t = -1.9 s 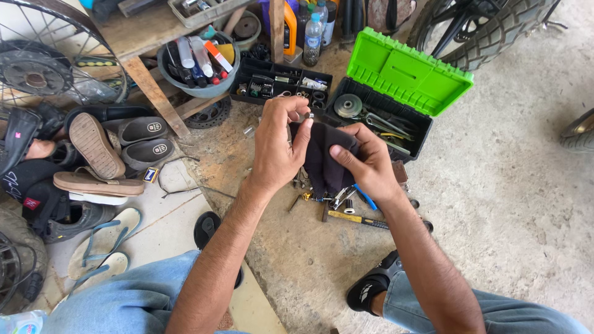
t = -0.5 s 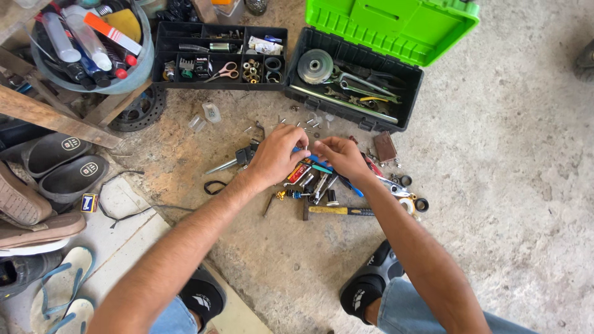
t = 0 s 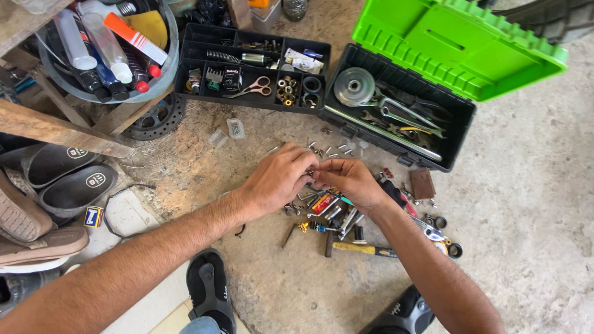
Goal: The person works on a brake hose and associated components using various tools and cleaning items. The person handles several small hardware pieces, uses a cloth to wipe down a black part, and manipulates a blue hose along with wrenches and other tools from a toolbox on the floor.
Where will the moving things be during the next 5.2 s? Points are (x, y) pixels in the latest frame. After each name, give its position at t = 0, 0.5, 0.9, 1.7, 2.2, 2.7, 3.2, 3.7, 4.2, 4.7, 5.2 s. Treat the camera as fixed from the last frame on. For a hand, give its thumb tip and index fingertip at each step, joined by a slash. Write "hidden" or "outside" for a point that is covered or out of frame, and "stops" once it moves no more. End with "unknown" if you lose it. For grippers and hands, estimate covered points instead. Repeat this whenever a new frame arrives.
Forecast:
long silver ring wrench: hidden hidden hidden hidden hidden hidden hidden (343, 181) (317, 168) (314, 152) (327, 161)
small metal nut: (311, 172) (305, 138) (301, 105) hidden hidden hidden hidden hidden hidden hidden hidden
left hand: (308, 179)/(311, 166) (294, 150)/(292, 134) (290, 126)/(285, 114) (278, 138)/(274, 140) (288, 166)/(281, 160) (324, 194)/(315, 185) (352, 187)/(353, 178) (349, 178)/(346, 172) (316, 148)/(309, 141) (295, 124)/(287, 120) (306, 121)/(292, 113)
right hand: (318, 177)/(312, 173) (309, 140)/(307, 138) (305, 108)/(307, 103) (310, 115)/(312, 113) (346, 152)/(342, 141) (375, 171)/(374, 162) (386, 175)/(386, 168) (384, 180)/(383, 172) (375, 179)/(373, 172) (380, 174)/(378, 164) (403, 187)/(395, 161)

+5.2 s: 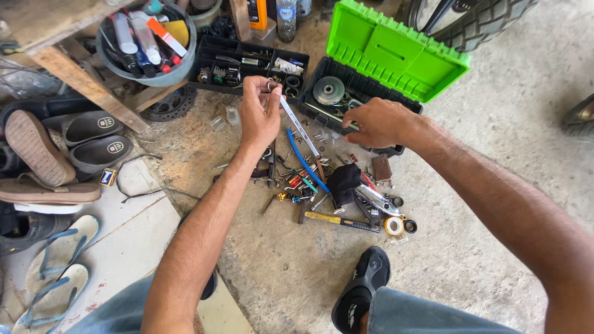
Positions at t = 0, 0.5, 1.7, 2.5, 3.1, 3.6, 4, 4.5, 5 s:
long silver ring wrench: (294, 121) (304, 138) (303, 151) (275, 121) (304, 116) (331, 114) (336, 99) (325, 67) (325, 45)
red-handled toothbrush: (365, 178) (365, 178) (365, 178) (365, 178) (360, 169) (360, 165) (370, 137) (373, 149) (390, 78)
left hand: (278, 89)/(269, 83) (268, 111)/(257, 109) (274, 142)/(254, 143) (255, 127)/(245, 126) (286, 124)/(279, 121) (312, 120)/(305, 117) (315, 108)/(303, 104) (295, 94)/(284, 89) (280, 84)/(266, 76)
right hand: (349, 141)/(345, 125) (338, 173)/(339, 164) (352, 165)/(346, 167) (353, 123)/(357, 128) (362, 170)/(359, 164) (362, 171)/(368, 164) (369, 148)/(373, 144) (367, 150)/(372, 140) (400, 64)/(374, 75)

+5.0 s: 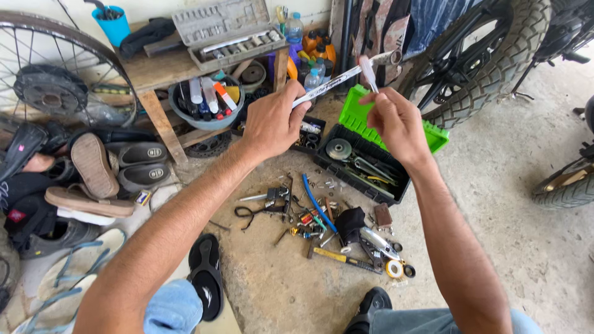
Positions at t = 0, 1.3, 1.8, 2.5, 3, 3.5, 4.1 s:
long silver ring wrench: (336, 82) (356, 77) (350, 84) (367, 91) (363, 96) (350, 92) (341, 92)
red-handled toothbrush: (374, 86) (330, 113) (397, 85) (466, 71) (335, 119) (393, 90) (384, 91)
left hand: (306, 103)/(299, 97) (321, 102)/(313, 95) (317, 105)/(309, 102) (329, 105)/(321, 100) (327, 112)/(319, 104) (320, 108)/(312, 103) (311, 109)/(303, 105)
right hand: (379, 95)/(364, 104) (336, 125)/(326, 139) (398, 97)/(385, 108) (436, 79)/(425, 70) (346, 124)/(323, 145) (398, 99)/(377, 127) (384, 103)/(369, 131)

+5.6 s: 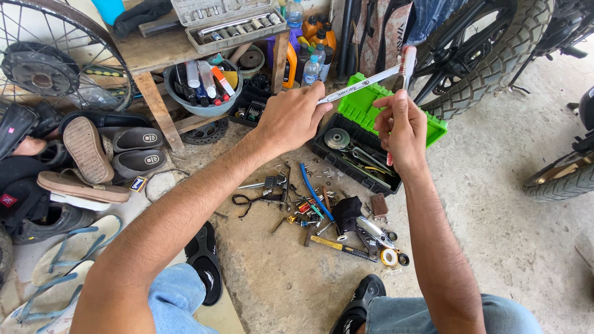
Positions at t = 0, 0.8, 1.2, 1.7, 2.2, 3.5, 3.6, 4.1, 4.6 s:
black cloth: (347, 213) (347, 213) (347, 213) (347, 213) (347, 213) (347, 213) (347, 213) (331, 215) (331, 221)
long silver ring wrench: (355, 88) (350, 88) (347, 88) (339, 91) (345, 96) (306, 122) (307, 122) (319, 122) (322, 137)
red-handled toothbrush: (406, 83) (391, 88) (370, 100) (351, 108) (326, 125) (317, 190) hidden hidden hidden
left hand: (330, 105)/(315, 100) (323, 104)/(308, 95) (322, 103)/(307, 95) (315, 105)/(301, 98) (317, 110)/(306, 101) (290, 132)/(281, 131) (290, 133)/(281, 131) (302, 131)/(294, 130) (307, 145)/(298, 143)
right hand: (399, 96)/(376, 108) (386, 103)/(372, 118) (371, 111)/(357, 125) (353, 120)/(344, 133) (327, 134)/(321, 146) (310, 198)/(312, 196) (308, 198)/(310, 194) (328, 204)/(341, 189) (330, 213)/(342, 208)

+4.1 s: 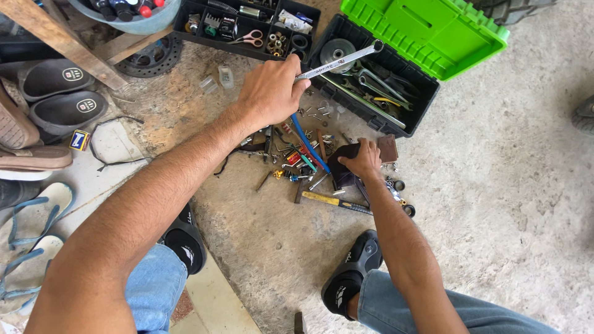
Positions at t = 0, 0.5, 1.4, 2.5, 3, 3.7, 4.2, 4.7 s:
black cloth: (343, 163) (343, 169) (420, 44) (360, 74) (468, 26) (457, 31) (469, 68) (428, 80)
long silver ring wrench: (332, 66) (337, 85) (341, 51) (487, 24) (411, 58) (389, 71) (353, 25) (390, 88)
left hand: (305, 83)/(293, 80) (314, 99)/(301, 96) (316, 79)/(299, 74) (314, 107)/(322, 62) (349, 94)/(320, 85) (326, 103)/(303, 91) (306, 69)/(292, 82) (349, 117)/(322, 113)
right hand: (341, 160)/(358, 140) (342, 169)/(357, 163) (421, 51)/(476, 23) (365, 109)/(409, 43) (487, 44)/outside (457, 55)/outside (499, 81)/(483, 59) (437, 108)/(500, 79)

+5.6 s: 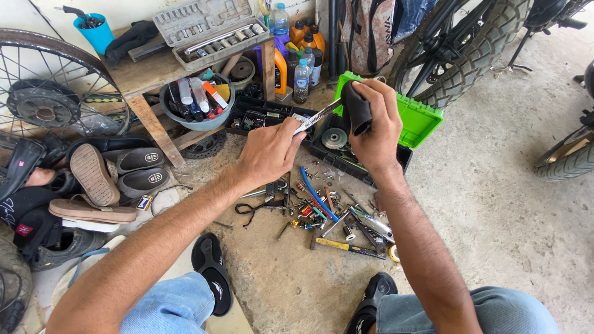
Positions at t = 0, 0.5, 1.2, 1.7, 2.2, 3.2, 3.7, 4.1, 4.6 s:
black cloth: (355, 109) (311, 140) (373, 108) (412, 102) (359, 137) (354, 139) (387, 123) (360, 140) (376, 119)
long silver ring wrench: (320, 115) (335, 107) (336, 116) (336, 119) (313, 136) (316, 132) (321, 128) (324, 133) (307, 110)
left hand: (302, 136)/(294, 134) (298, 140)/(293, 130) (315, 137)/(308, 138) (309, 139)/(302, 138) (326, 142)/(320, 150) (320, 137)/(310, 133) (319, 135)/(314, 131) (322, 144)/(312, 138) (314, 116)/(309, 119)
right hand: (353, 112)/(357, 87) (313, 145)/(313, 117) (365, 106)/(380, 87) (418, 90)/(421, 83) (338, 141)/(348, 118) (337, 127)/(347, 120) (392, 104)/(370, 96) (340, 130)/(349, 117) (373, 102)/(357, 99)

